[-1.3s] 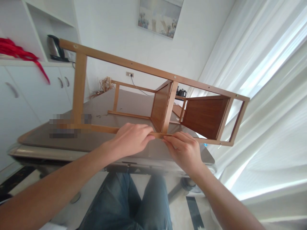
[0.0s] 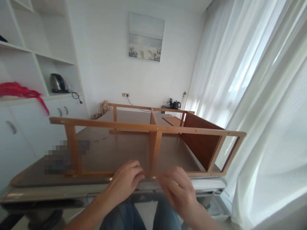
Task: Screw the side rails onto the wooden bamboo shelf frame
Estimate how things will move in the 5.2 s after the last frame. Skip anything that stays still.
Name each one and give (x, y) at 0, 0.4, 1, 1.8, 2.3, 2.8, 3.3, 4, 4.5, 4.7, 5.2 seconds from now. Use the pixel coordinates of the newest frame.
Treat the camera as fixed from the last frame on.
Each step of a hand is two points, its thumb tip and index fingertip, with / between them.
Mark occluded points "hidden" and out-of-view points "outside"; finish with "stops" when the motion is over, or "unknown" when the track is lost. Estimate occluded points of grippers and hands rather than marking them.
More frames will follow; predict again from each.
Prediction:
wooden bamboo shelf frame: (154, 141) (154, 142) (154, 140) (154, 140) (148, 139) stops
small metal hex key: hidden (164, 144) (160, 136) stops
left hand: (143, 173)/(140, 180) (143, 178)/(139, 185) (142, 178)/(141, 184) (142, 177)/(144, 179) (131, 137)/(129, 134) (133, 137)/(128, 137) (133, 137)/(128, 137) (133, 137)/(128, 137) (133, 137)/(128, 137) (132, 137)/(128, 137) (130, 154)/(131, 142)
right hand: (163, 179)/(158, 178) (168, 149)/(162, 149) (164, 142)/(157, 143) (161, 140)/(159, 141) (161, 141)/(159, 141) (161, 141)/(160, 140) (161, 141)/(161, 141) (161, 141)/(160, 141) stops

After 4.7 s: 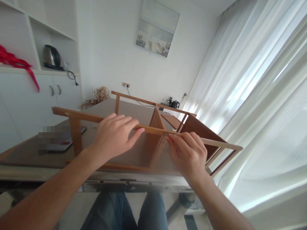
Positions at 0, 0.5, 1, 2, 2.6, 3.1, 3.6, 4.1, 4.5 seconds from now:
wooden bamboo shelf frame: (156, 135) (156, 135) (156, 135) (162, 119) (162, 120) (160, 120) (160, 119) (161, 119) (162, 122)
small metal hex key: (167, 134) (167, 133) (174, 162) hidden hidden hidden hidden hidden hidden
left hand: (141, 130)/(135, 129) (137, 146)/(140, 134) (141, 169)/(138, 171) (152, 150)/(145, 151) (152, 150)/(144, 151) (154, 149)/(145, 150) (153, 149)/(146, 151) (154, 149)/(147, 153) (153, 152)/(145, 156)
right hand: (169, 138)/(169, 138) (170, 136)/(168, 140) (177, 164)/(173, 164) (167, 155)/(163, 154) (168, 152)/(162, 155) (167, 154)/(162, 155) (166, 156)/(162, 156) (167, 156)/(166, 156) (165, 160)/(163, 159)

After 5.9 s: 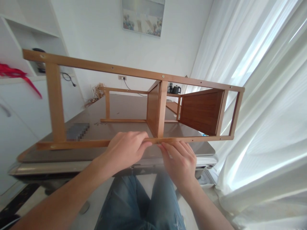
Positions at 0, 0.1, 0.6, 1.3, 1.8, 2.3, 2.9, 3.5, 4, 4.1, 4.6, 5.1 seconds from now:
wooden bamboo shelf frame: (156, 109) (156, 109) (157, 109) (157, 112) (157, 116) (154, 124) (156, 125) (156, 122) (153, 120) (153, 118) (150, 117) (149, 115)
small metal hex key: hidden hidden hidden hidden hidden hidden (177, 136) (165, 122) (163, 118) stops
left hand: (149, 141)/(143, 144) (149, 141)/(143, 144) (149, 142)/(143, 145) (149, 145)/(142, 149) (148, 150)/(142, 153) (144, 156)/(141, 160) (148, 158)/(145, 165) (139, 148)/(145, 144) (146, 120)/(134, 123) (146, 121)/(133, 124) (148, 121)/(136, 125) (148, 120)/(138, 123)
right hand: (162, 146)/(161, 147) (162, 146)/(161, 147) (162, 146)/(162, 148) (162, 150)/(161, 151) (162, 154)/(160, 156) (163, 167)/(159, 168) (182, 139)/(178, 137) (172, 124)/(165, 126) (166, 126)/(171, 128) (166, 126)/(172, 128) (166, 126)/(174, 128) (166, 121)/(168, 123)

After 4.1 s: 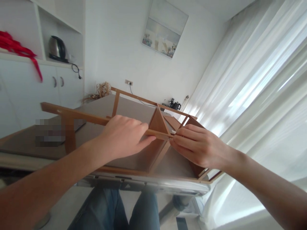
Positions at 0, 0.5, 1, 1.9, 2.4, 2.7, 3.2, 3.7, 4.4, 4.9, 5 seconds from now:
right hand: (173, 146)/(178, 149) (173, 146)/(180, 149) (174, 140)/(175, 143) (177, 141)/(173, 141) stops

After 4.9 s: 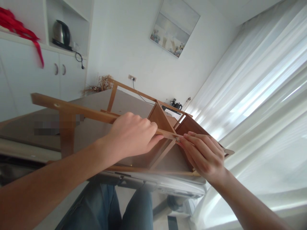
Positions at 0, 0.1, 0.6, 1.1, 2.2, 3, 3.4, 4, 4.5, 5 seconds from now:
wooden bamboo shelf frame: (160, 130) (160, 130) (160, 130) (160, 130) (160, 130) (160, 129) (158, 132) (157, 136) (157, 135) (168, 141)
small metal hex key: (178, 139) (178, 139) (178, 139) (177, 139) (178, 139) (178, 137) (184, 149) hidden hidden hidden
left hand: (161, 134)/(146, 133) (161, 134)/(146, 134) (161, 133)/(146, 133) (161, 134)/(146, 134) (161, 134)/(146, 133) (161, 135)/(145, 134) (159, 135)/(144, 134) (72, 114)/(83, 89) (78, 118)/(71, 109) (109, 142)/(97, 114)
right hand: (183, 144)/(180, 141) (183, 144)/(180, 141) (182, 145)/(181, 141) (182, 145)/(180, 141) (182, 145)/(181, 140) (184, 145)/(180, 143) (195, 155)/(188, 155) (167, 178)/(167, 174) (155, 159)/(157, 167) (171, 162)/(172, 167)

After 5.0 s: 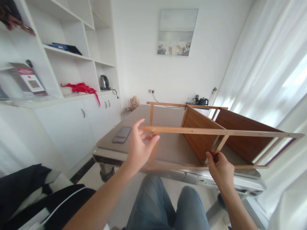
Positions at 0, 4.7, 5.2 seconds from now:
wooden bamboo shelf frame: (199, 135) (204, 139) (212, 141)
left hand: (158, 137)/(147, 123) (203, 162)/(198, 164) (202, 166)/(204, 165)
right hand: (208, 153)/(211, 158) (293, 208)/(303, 225) unknown

